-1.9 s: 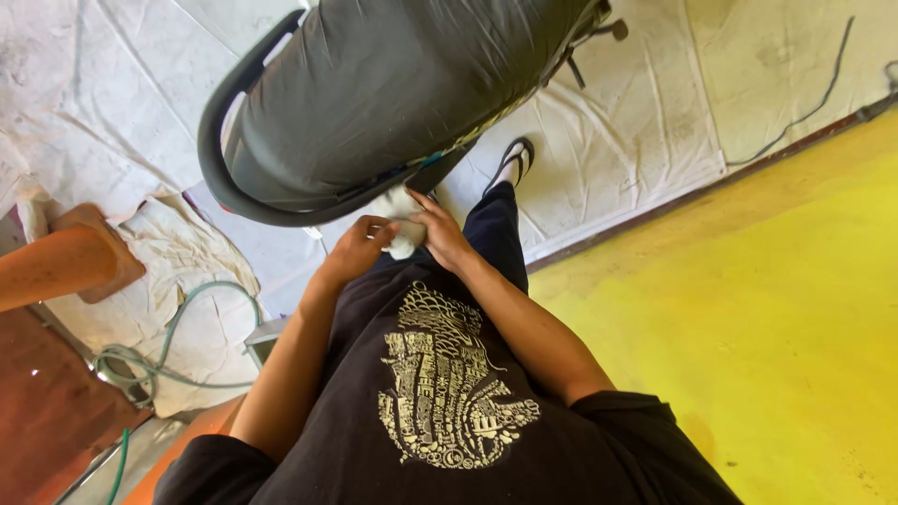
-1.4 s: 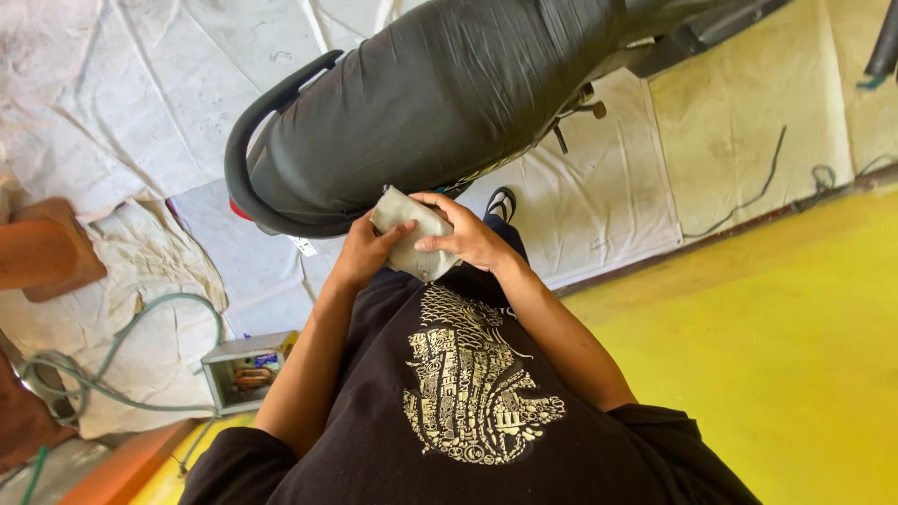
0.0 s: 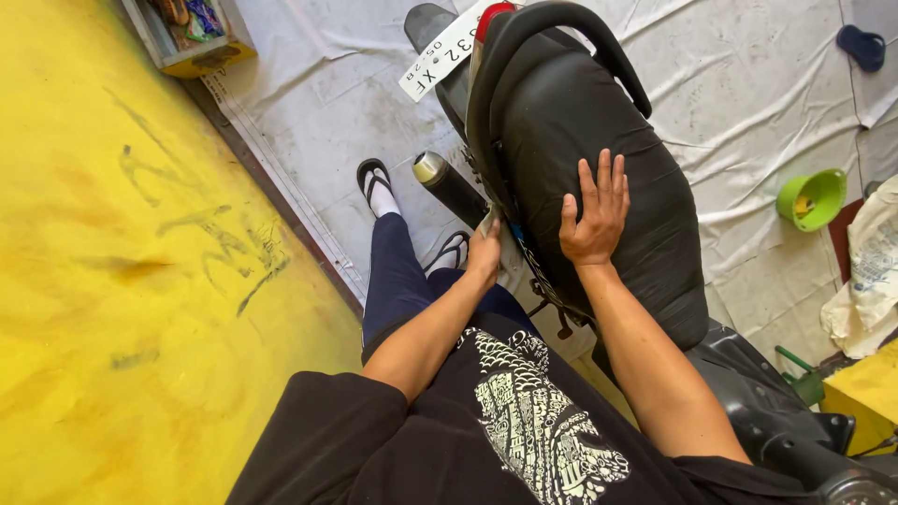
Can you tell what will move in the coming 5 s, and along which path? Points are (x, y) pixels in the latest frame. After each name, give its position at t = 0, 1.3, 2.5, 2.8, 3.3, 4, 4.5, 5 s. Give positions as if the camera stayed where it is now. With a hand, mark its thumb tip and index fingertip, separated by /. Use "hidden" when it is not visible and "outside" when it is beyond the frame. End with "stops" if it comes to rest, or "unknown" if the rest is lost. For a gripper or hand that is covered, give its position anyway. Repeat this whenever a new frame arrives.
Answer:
grey wiping cloth: (487, 222) (498, 234) (484, 199) (514, 237) (498, 226) (507, 235) (511, 241) (497, 217)
left hand: (497, 219)/(494, 215) (509, 244)/(503, 233) (496, 216)/(483, 196) (517, 247)/(512, 234) (504, 232)/(501, 223) (512, 242)/(514, 238) (519, 247)/(516, 239) (510, 229)/(505, 217)
right hand: (565, 192)/(580, 157) (551, 187)/(562, 150) (548, 187)/(559, 150) (547, 182)/(557, 142) (549, 178)/(558, 140) stops

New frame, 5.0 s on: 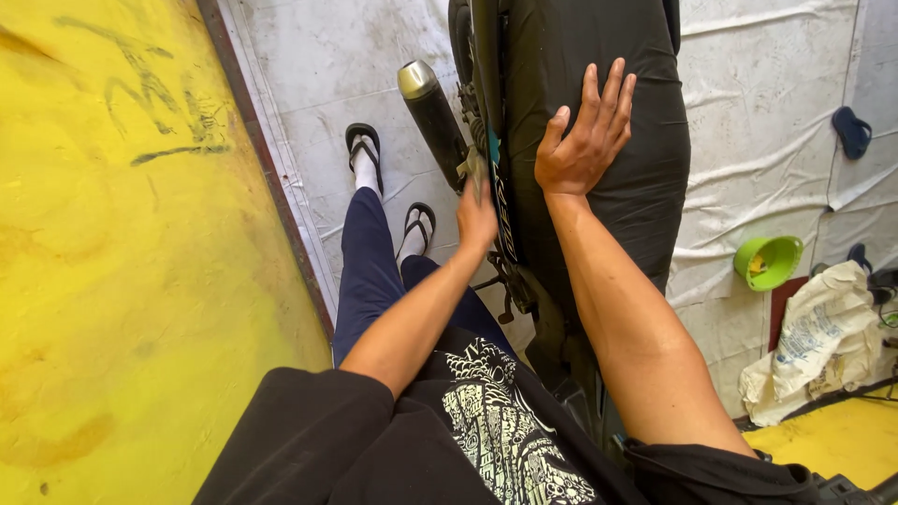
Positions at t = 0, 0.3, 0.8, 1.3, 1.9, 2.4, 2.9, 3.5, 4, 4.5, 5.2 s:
grey wiping cloth: (476, 168) (474, 141) (489, 159) (498, 215) (481, 148) (479, 112) (479, 172) (478, 169) (481, 166) (479, 94) (471, 67)
left hand: (485, 185)/(483, 173) (479, 150)/(480, 143) (497, 186)/(497, 146) (493, 250)/(509, 200) (491, 163)/(484, 149) (483, 126)/(478, 118) (482, 183)/(482, 176) (482, 182)/(481, 172) (491, 176)/(491, 171) (483, 101)/(477, 90) (476, 80)/(473, 69)

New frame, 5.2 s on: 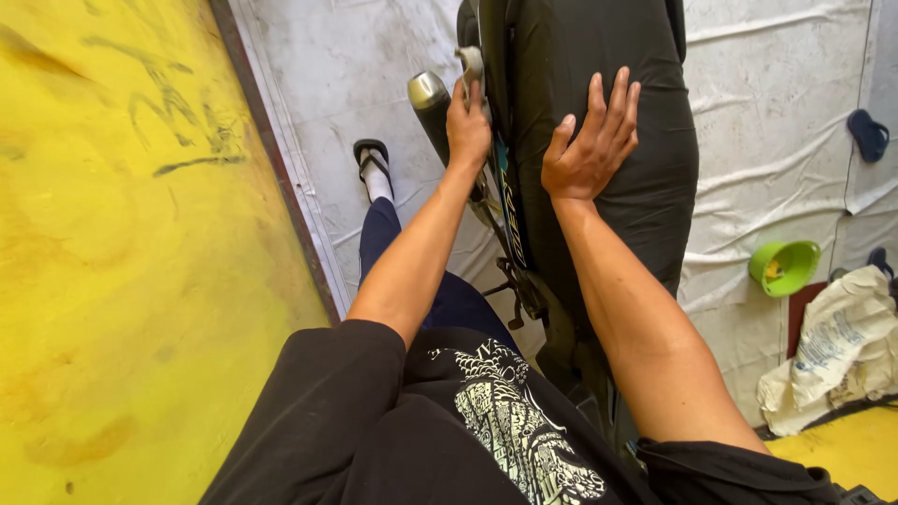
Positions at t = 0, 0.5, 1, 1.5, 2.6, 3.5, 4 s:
grey wiping cloth: (471, 73) (487, 197) (506, 241) (483, 159) (469, 263) (510, 210) (534, 282)
left hand: (476, 86)/(474, 75) (491, 207)/(491, 196) (512, 275)/(520, 239) (498, 179)/(493, 168) (468, 257)/(471, 231) (584, 118)/(598, 95) (593, 151)/(608, 140)
right hand: (566, 119)/(597, 75) (572, 125)/(599, 85) (580, 125)/(605, 92) (581, 125)/(606, 94) (453, 281)/(460, 269) (507, 201)/(535, 217) (541, 294)/(537, 298)

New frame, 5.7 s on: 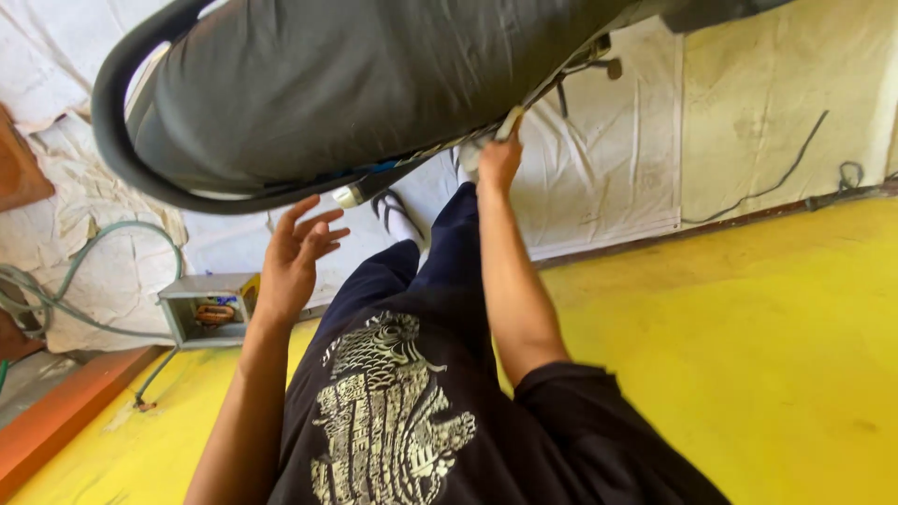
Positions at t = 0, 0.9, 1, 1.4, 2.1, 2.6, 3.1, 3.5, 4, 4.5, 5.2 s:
grey wiping cloth: (494, 137) (401, 227) (383, 270) (198, 346) (184, 397) (316, 308) (256, 280) (157, 303) (317, 256) (222, 289) (179, 308)
left hand: (318, 223)/(314, 194) (363, 262)/(353, 235) (351, 263)/(345, 236) (142, 358)/(150, 343) (155, 420)/(173, 372) (288, 343)/(290, 308) (231, 286)/(255, 266) (154, 302)/(177, 285) (302, 266)/(326, 239) (207, 290)/(228, 269) (173, 305)/(194, 285)
right hand: (497, 130)/(519, 105) (415, 219)/(415, 204) (379, 253)/(377, 233) (270, 341)/(266, 323) (220, 193)/(143, 119) (245, 182)/(163, 138) (244, 186)/(137, 131) (242, 188)/(131, 132) (242, 191)/(132, 137) (240, 192)/(128, 136) (231, 192)/(119, 139)

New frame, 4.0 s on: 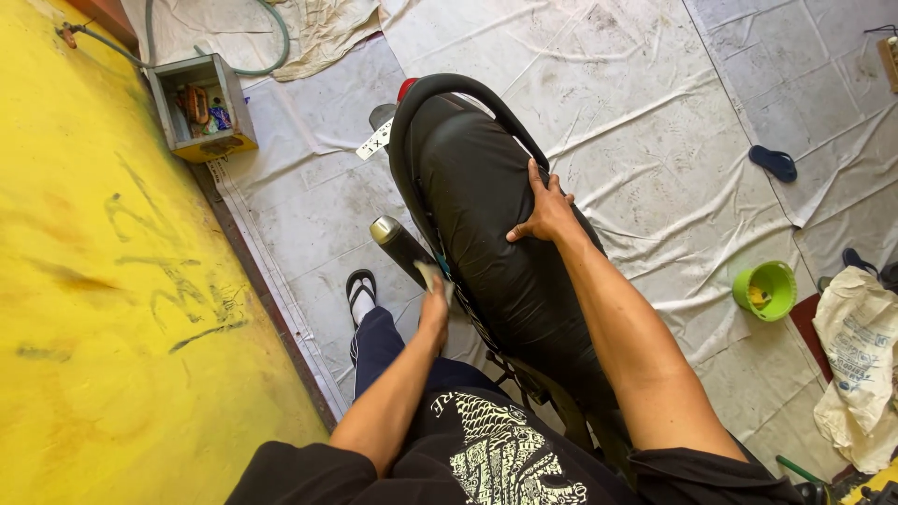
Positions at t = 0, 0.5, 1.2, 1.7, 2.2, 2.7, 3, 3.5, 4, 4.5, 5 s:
grey wiping cloth: (435, 279) (398, 206) (380, 173) (433, 264) (437, 266) (389, 198) (439, 264) (404, 222) (469, 313) (408, 203) (432, 242)
left hand: (432, 273)/(444, 280) (408, 201)/(410, 204) (396, 177)/(396, 180) (440, 257)/(446, 269) (451, 266)/(450, 275) (404, 193)/(408, 201) (455, 266)/(456, 275) (410, 210)/(421, 220) (473, 300)/(478, 315) (421, 202)/(416, 207) (438, 238)/(443, 245)
right hand: (508, 237)/(533, 161) (508, 236)/(535, 160) (509, 231)/(535, 157) (509, 227)/(540, 154) (510, 224)/(541, 154) (508, 221)/(556, 153) (504, 224)/(548, 161) (507, 226)/(551, 163) (508, 228)/(551, 163) (511, 230)/(558, 166) unknown

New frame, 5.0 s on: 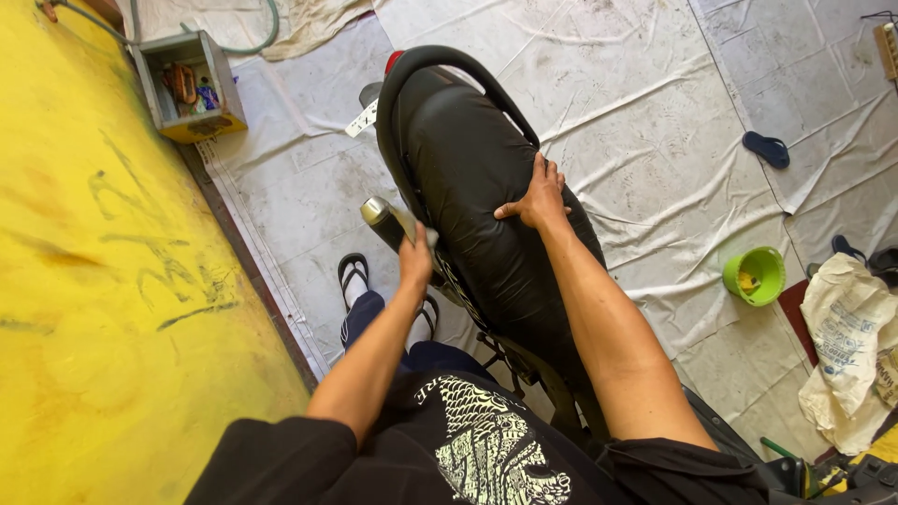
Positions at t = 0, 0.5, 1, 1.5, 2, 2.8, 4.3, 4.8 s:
grey wiping cloth: (413, 229) (437, 265) (411, 222) (367, 164) (383, 202) (397, 219) (393, 188) (408, 168)
left hand: (418, 225)/(424, 232) (442, 258)/(443, 263) (419, 216)/(415, 225) (375, 157)/(381, 164) (396, 196)/(393, 211) (411, 217)/(415, 230) (406, 173)/(407, 197) (421, 152)/(419, 172)

